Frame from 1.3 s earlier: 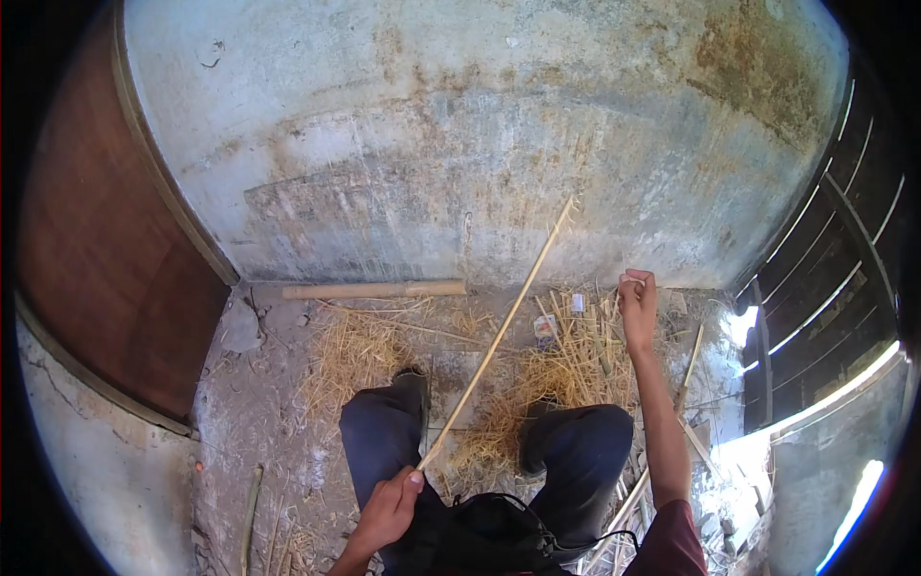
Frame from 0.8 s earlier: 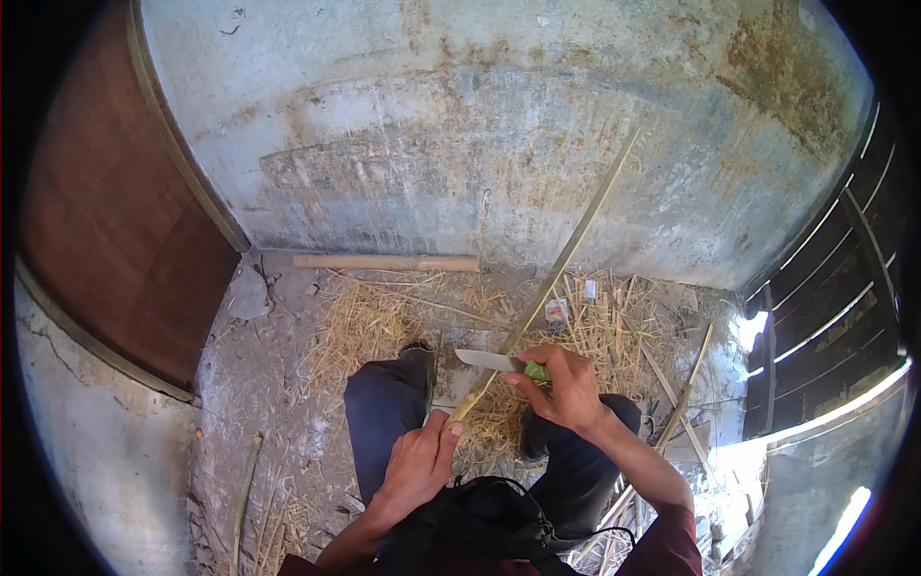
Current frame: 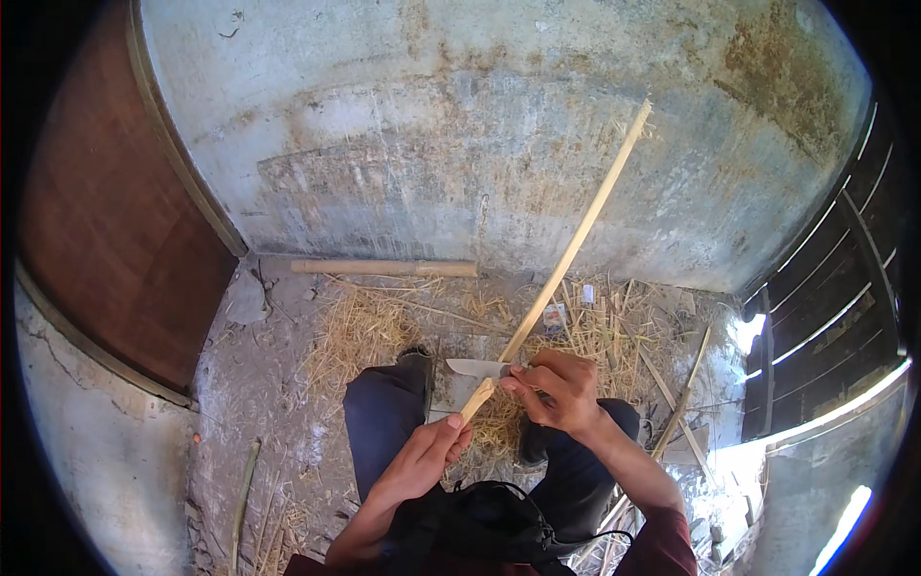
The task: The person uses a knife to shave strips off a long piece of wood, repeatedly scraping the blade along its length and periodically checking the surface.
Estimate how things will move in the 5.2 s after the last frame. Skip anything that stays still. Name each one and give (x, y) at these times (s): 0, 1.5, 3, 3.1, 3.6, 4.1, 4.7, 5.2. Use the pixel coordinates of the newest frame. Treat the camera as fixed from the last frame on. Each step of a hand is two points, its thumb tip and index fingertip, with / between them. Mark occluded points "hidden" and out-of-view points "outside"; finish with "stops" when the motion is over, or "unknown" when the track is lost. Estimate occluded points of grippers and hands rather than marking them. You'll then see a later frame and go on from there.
long split bamboo strip: (486, 389) (467, 392) (463, 412) (467, 421) (448, 442) (440, 458) (416, 457) (414, 422)
knife with green handle: (507, 370) (517, 370) (544, 320) (564, 306) (582, 276) (625, 219) (650, 274) (654, 296)
left hand: (454, 415)/(464, 442) (462, 423)/(444, 431) (459, 446)/(438, 457) (459, 452)/(439, 462) (446, 470)/(426, 480) (434, 485)/(415, 491) (408, 477)/(393, 481) (400, 442)/(396, 459)
right hand: (504, 382)/(519, 376) (525, 368)/(518, 355) (551, 327)/(550, 312) (561, 313)/(561, 300) (584, 275)/(582, 259) (621, 225)/(620, 227) (642, 273)/(643, 278) (646, 323)/(670, 320)

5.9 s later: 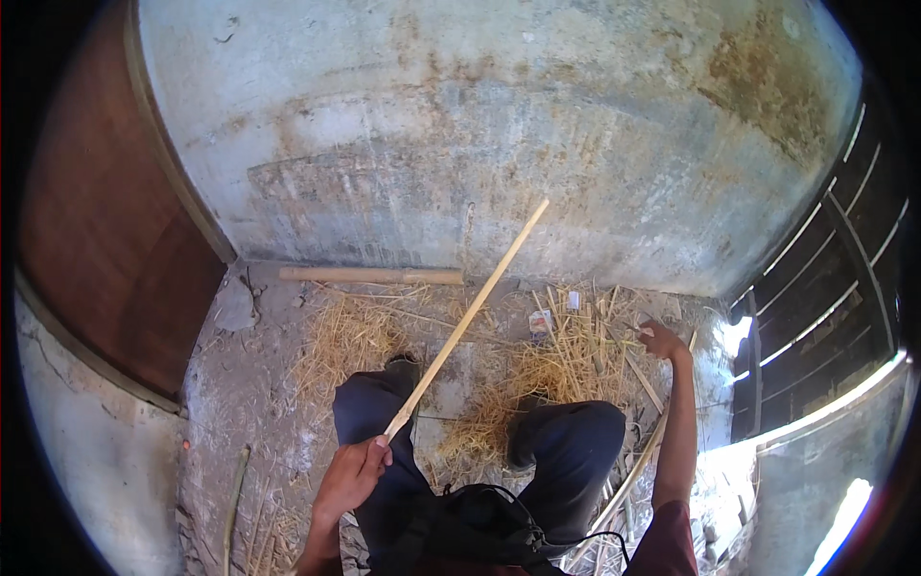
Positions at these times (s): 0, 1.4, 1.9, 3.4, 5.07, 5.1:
long split bamboo strip: (400, 419) (447, 414) (456, 419) (434, 437) (477, 382) (477, 382)
knife with green handle: (642, 330) (479, 397) (519, 354) (579, 280) (495, 377) (494, 378)
left hand: (383, 437)/(387, 465) (441, 442)/(425, 432) (442, 452)/(429, 447) (419, 462)/(404, 455) (479, 393)/(465, 392) (480, 393)/(466, 393)
right hand: (642, 334)/(649, 328) (477, 409)/(491, 399) (517, 357)/(534, 360) (561, 276)/(544, 278) (492, 389)/(508, 385) (493, 390)/(509, 386)

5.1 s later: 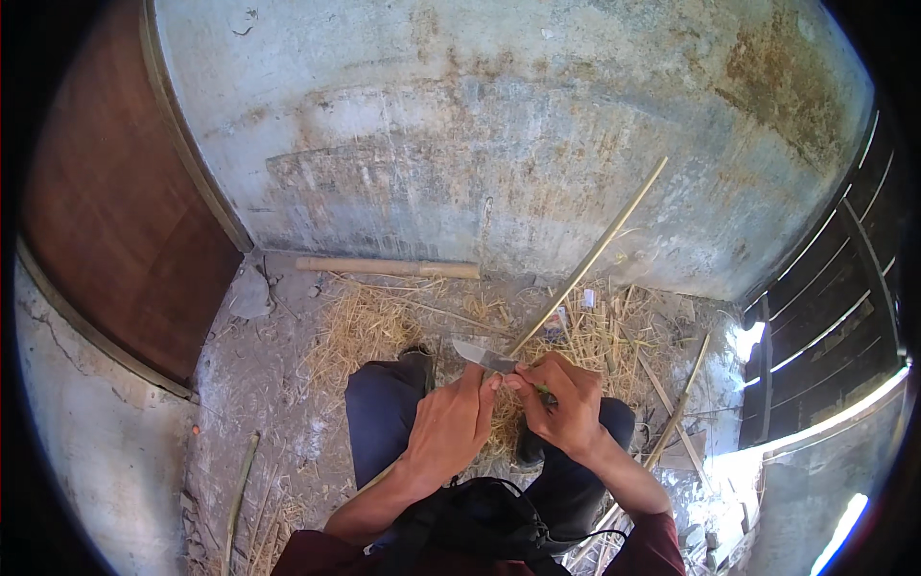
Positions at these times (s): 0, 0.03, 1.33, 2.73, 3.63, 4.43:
long split bamboo strip: (494, 372) (493, 372) (479, 388) (449, 399) (424, 424) (419, 379)
knife with green handle: (511, 367) (511, 368) (540, 335) (565, 280) (614, 267) (529, 301)
left hand: (495, 382)/(481, 382) (496, 383)/(481, 382) (486, 390)/(469, 392) (453, 402)/(440, 407) (424, 428)/(413, 435) (460, 364)/(439, 379)
right hand: (507, 379)/(524, 376) (509, 380)/(525, 377) (538, 342)/(552, 347) (563, 288)/(578, 298) (613, 270)/(623, 281) (535, 303)/(529, 290)

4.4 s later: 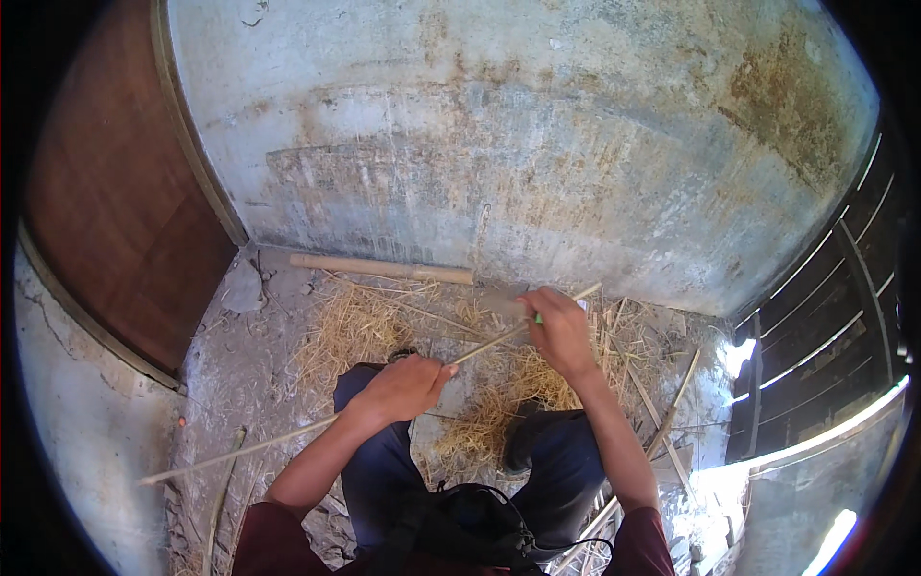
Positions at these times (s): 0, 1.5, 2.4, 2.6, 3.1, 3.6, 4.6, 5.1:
long split bamboo strip: (410, 383) (403, 289) (408, 377) (429, 356) (451, 348) (451, 347) (448, 338) (447, 339)
knife with green handle: (524, 310) (563, 311) (591, 303) (517, 315) (487, 337) (490, 342) (504, 341) (506, 338)
left hand: (452, 369)/(430, 383) (435, 294)/(452, 287) (451, 379)/(425, 366) (454, 365)/(425, 354) (468, 360)/(438, 360) (458, 353)/(446, 356) (453, 350)/(446, 357) (450, 352)/(440, 360)
right hand: (530, 313)/(525, 298) (546, 311)/(544, 318) (577, 296)/(596, 283) (521, 329)/(537, 308) (489, 348)/(499, 344) (489, 350)/(504, 348) (498, 350)/(516, 351) (499, 346)/(515, 348)

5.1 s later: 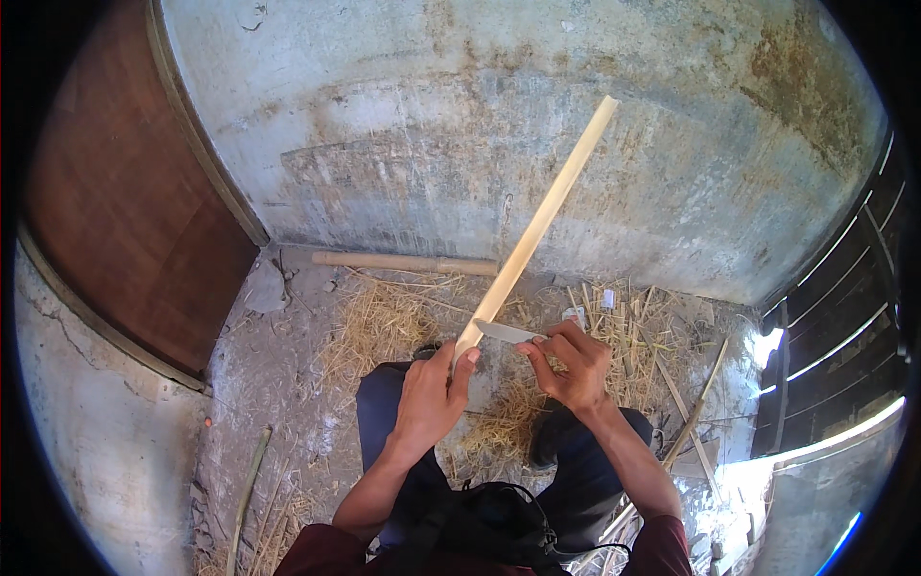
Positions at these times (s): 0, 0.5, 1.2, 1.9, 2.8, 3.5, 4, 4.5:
long split bamboo strip: (469, 340) (468, 338) (461, 368) (475, 363) (467, 349) (464, 362) (460, 389) (459, 386)
knife with green handle: (531, 338) (531, 336) (591, 287) (519, 347) (530, 341) (542, 330) (581, 299) (571, 307)
left hand: (472, 354)/(463, 362) (471, 355)/(461, 362) (465, 376)/(457, 386) (479, 376)/(469, 377) (472, 365)/(459, 369) (469, 375)/(461, 380) (466, 397)/(457, 401) (466, 396)/(456, 400)
right hand: (523, 347)/(540, 348) (524, 344)/(542, 348) (578, 294)/(592, 306) (515, 354)/(535, 343) (522, 355)/(541, 349) (535, 339)/(554, 339) (573, 301)/(592, 309) (566, 312)/(585, 318)

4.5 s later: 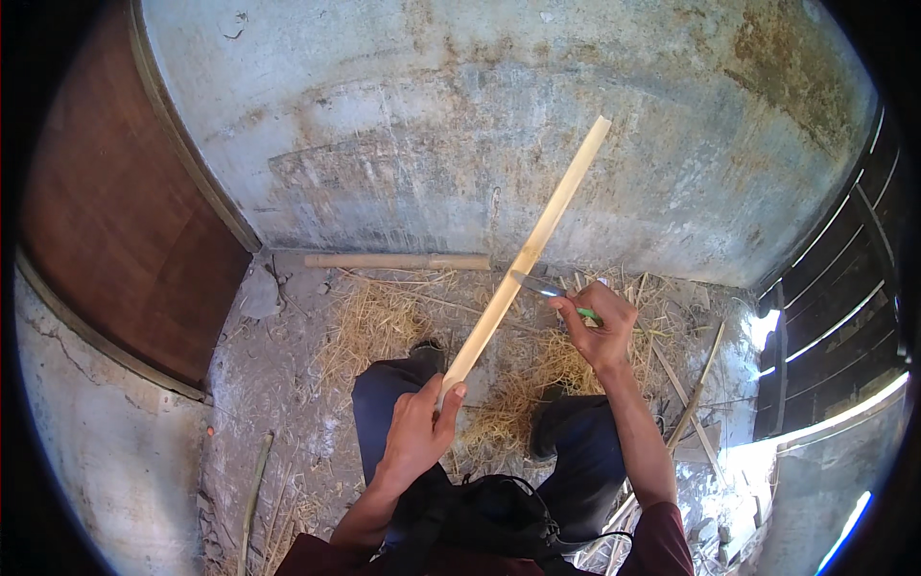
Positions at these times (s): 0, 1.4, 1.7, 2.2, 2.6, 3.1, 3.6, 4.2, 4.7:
long split bamboo strip: (452, 380) (424, 454) (421, 450) (425, 460) (399, 419) (381, 383) (394, 382) (431, 396) (417, 356)
knife with green handle: (560, 295) (618, 246) (613, 247) (630, 252) (609, 281) (597, 272) (588, 286) (525, 337) (561, 309)
left hand: (459, 390)/(449, 394) (428, 458)/(424, 469) (425, 456)/(419, 466) (428, 463)/(422, 473) (408, 428)/(400, 437) (385, 394)/(374, 402) (397, 390)/(385, 401) (445, 399)/(429, 397) (439, 374)/(429, 363)
right hand: (555, 300)/(574, 305) (615, 246)/(628, 265) (609, 247)/(625, 266) (625, 245)/(636, 267) (601, 281)/(612, 274) (593, 280)/(606, 276) (579, 288)/(589, 264) (515, 348)/(517, 334) (534, 328)/(541, 323)

